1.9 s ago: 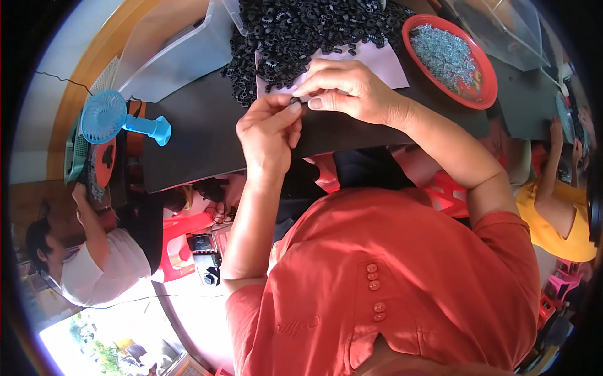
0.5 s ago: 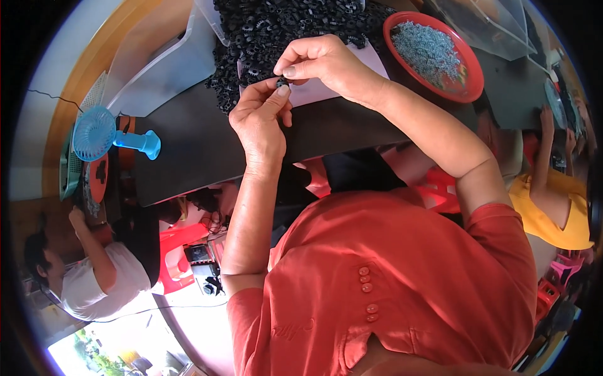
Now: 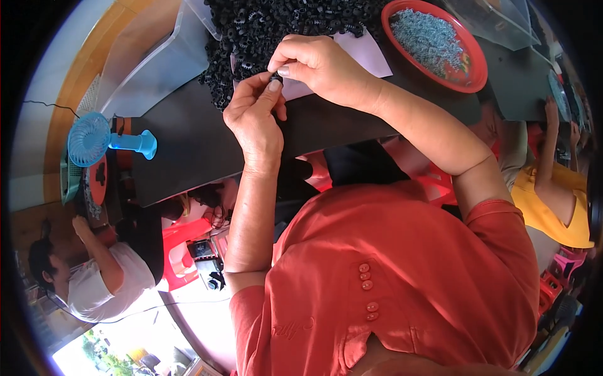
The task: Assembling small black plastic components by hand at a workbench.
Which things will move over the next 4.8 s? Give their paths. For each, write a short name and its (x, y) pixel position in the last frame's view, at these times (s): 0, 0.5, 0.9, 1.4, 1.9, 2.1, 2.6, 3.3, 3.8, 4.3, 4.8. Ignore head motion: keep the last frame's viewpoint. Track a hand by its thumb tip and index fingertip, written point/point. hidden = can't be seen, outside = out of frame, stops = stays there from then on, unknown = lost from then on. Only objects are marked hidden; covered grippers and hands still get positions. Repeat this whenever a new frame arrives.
small black plastic clip: (276, 78) (277, 78) (276, 81) (276, 77) (278, 80) (277, 82) (273, 84) (274, 84) (136, 41) hidden hidden
left hand: (275, 80)/(274, 76) (274, 82)/(273, 77) (276, 82)/(275, 79) (277, 81)/(276, 77) (278, 85)/(277, 82) (277, 87)/(274, 84) (274, 88)/(270, 85) (274, 85)/(279, 84) (142, 46)/(138, 39) (288, 83)/(287, 76) (296, 57)/(294, 56)
right hand: (281, 66)/(276, 65) (282, 69)/(275, 69) (284, 71)/(273, 70) (280, 71)/(277, 70) (283, 78)/(282, 73) (282, 81)/(284, 75) (283, 76)/(276, 73) (281, 94)/(287, 85) (297, 31)/(302, 25) (309, 48)/(310, 45) (301, 53)/(302, 59)

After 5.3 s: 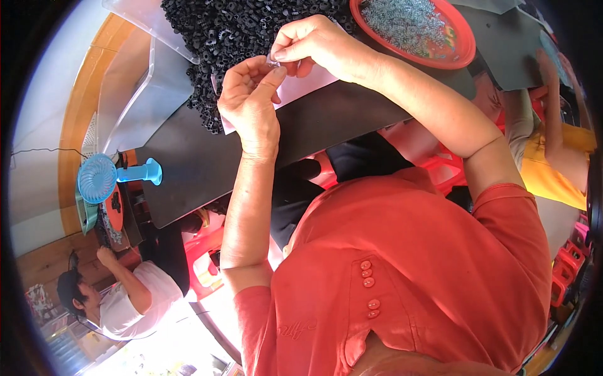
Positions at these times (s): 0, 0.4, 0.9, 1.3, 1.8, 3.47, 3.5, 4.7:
small black plastic clip: hidden hidden hidden hidden hidden (261, 79) (261, 81) (207, 135)
small metal spring: (272, 61) (269, 64) (273, 64) (276, 55) (268, 63) (254, 75) (255, 77) hidden
left hand: (278, 70)/(265, 61) (271, 70)/(260, 62) (274, 70)/(273, 66) (279, 72)/(279, 74) (269, 68)/(272, 70) (257, 84)/(256, 79) (257, 86)/(256, 80) (204, 142)/(204, 138)
right hand: (276, 56)/(275, 62) (276, 63)/(276, 66) (277, 57)/(276, 61) (280, 50)/(277, 55) (275, 61)/(271, 62) (256, 70)/(255, 70) (257, 72)/(256, 71) (206, 126)/(201, 121)

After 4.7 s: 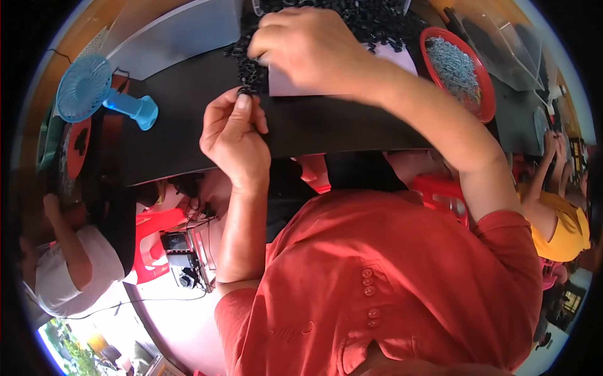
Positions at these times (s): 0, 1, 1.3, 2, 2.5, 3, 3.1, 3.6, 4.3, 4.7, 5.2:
small black plastic clip: (245, 91) (302, 72) (323, 63) (321, 68) (319, 70) (322, 63) (324, 66) outside hidden hidden hidden
left hand: (240, 97)/(240, 92) (295, 73)/(293, 70) (320, 65)/(319, 62) (317, 70)/(316, 67) (314, 74)/(313, 71) (316, 65)/(318, 65) (319, 67)/(322, 67) (239, 5)/(240, 11) (327, 55)/(331, 52) (349, 46)/(348, 48) (412, 182)/(422, 166)
right hand: (267, 77)/(265, 68) (309, 57)/(307, 63) (330, 55)/(329, 61) (331, 65)/(331, 60) (323, 78)/(328, 67) (325, 74)/(327, 54) (326, 76)/(330, 56) (350, 32)/(356, 16) (364, 38)/(361, 37) (360, 48)/(353, 42) (360, 47)/(358, 44)

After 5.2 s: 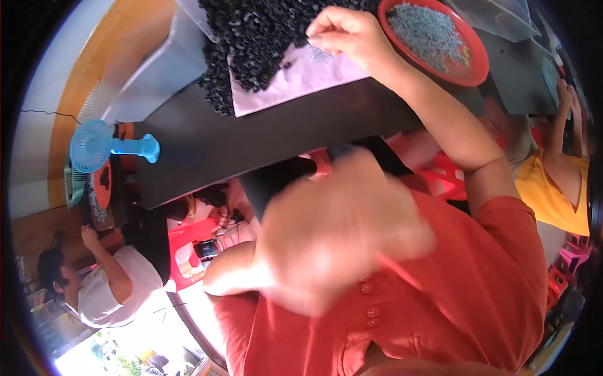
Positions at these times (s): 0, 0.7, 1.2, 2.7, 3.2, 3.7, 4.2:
small black plastic clip: hidden hidden hidden (282, 105) (274, 72) (283, 66) (287, 69)
small metal spring: (310, 41) (316, 44) (315, 54) hidden hidden hidden hidden
left hand: (358, 171)/(368, 152) (284, 142)/(292, 131) (226, 87)/(223, 77) (281, 107)/(281, 103) (274, 75)/(276, 72) (281, 69)/(282, 69) (286, 72)/(285, 70)
right hand: (314, 41)/(313, 39) (317, 44)/(321, 41) (319, 51)/(320, 48) (299, 62)/(297, 60) (280, 58)/(273, 65) (286, 57)/(283, 57) (289, 61)/(290, 63)

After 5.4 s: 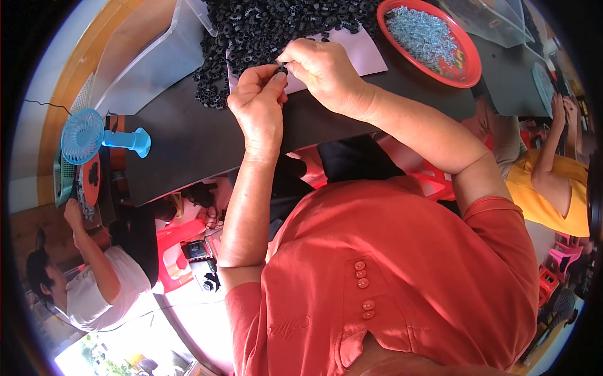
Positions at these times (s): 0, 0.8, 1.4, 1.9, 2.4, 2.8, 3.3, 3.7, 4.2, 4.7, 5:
small black plastic clip: (282, 70) (279, 68) (176, 30) hidden hidden hidden hidden hidden hidden hidden hidden
small black plastic clip: hidden hidden hidden hidden hidden hidden hidden hidden (287, 69) (271, 83) (273, 89)
small metal spring: hidden hidden hidden hidden (316, 48) (311, 53) (311, 51) (309, 49) (285, 62) hidden hidden
left hand: (281, 74)/(280, 72) (273, 70)/(276, 69) (176, 40)/(175, 42) (290, 62)/(287, 55) (313, 50)/(309, 52) (295, 52)/(290, 55) (237, 63)/(225, 58) (243, 59)/(230, 59) (281, 70)/(282, 67) (270, 85)/(271, 81) (271, 91)/(272, 87)
right hand: (289, 66)/(288, 61) (285, 73)/(279, 59) (322, 34)/(317, 28) (334, 49)/(329, 45) (322, 51)/(314, 43) (317, 54)/(313, 52) (316, 54)/(315, 51) (315, 50)/(311, 50) (290, 57)/(290, 59) (293, 66)/(285, 61) (285, 63)/(288, 61)

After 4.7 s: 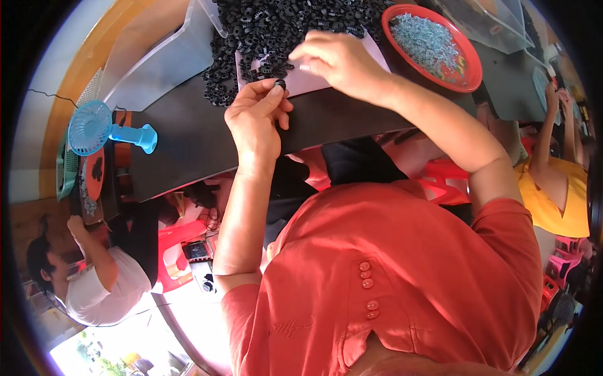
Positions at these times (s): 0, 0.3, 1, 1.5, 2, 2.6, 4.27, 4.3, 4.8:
small black plastic clip: (280, 85) (282, 90) (241, 43) (250, 47) (260, 50) (283, 56) (286, 61) stops
left hand: (278, 86)/(279, 83) (280, 91)/(280, 89) (236, 48)/(238, 45) (244, 50)/(247, 48) (256, 53)/(255, 47) (280, 58)/(282, 55) (285, 64)/(284, 60) stops
right hand: (301, 69)/(294, 63) (292, 66)/(296, 64) (262, 94)/(257, 88) (262, 92)/(261, 92) (276, 72)/(281, 75) (290, 49)/(300, 49) (295, 55)/(293, 52) stops

